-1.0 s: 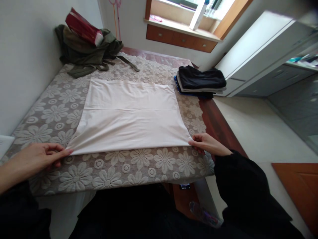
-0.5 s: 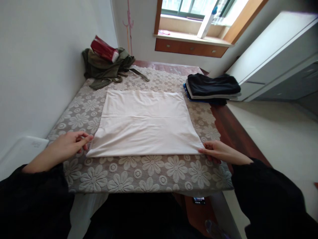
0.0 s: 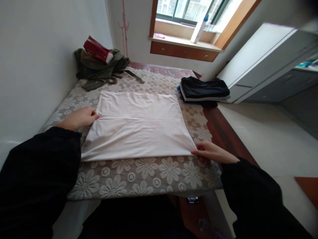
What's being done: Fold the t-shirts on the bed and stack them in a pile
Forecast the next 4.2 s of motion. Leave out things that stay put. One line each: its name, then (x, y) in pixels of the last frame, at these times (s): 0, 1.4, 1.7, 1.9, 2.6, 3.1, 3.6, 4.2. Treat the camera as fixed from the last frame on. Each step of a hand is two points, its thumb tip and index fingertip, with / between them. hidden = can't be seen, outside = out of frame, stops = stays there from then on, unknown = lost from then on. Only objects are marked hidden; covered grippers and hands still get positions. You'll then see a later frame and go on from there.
left hand: (101, 117)/(95, 120) (107, 92)/(104, 89) unknown
right hand: (189, 155)/(199, 157) (188, 154)/(200, 156) (189, 154)/(200, 156) (192, 159)/(200, 159) (196, 158)/(195, 153) (194, 156)/(196, 157) (194, 155)/(198, 156) (195, 153)/(201, 156)

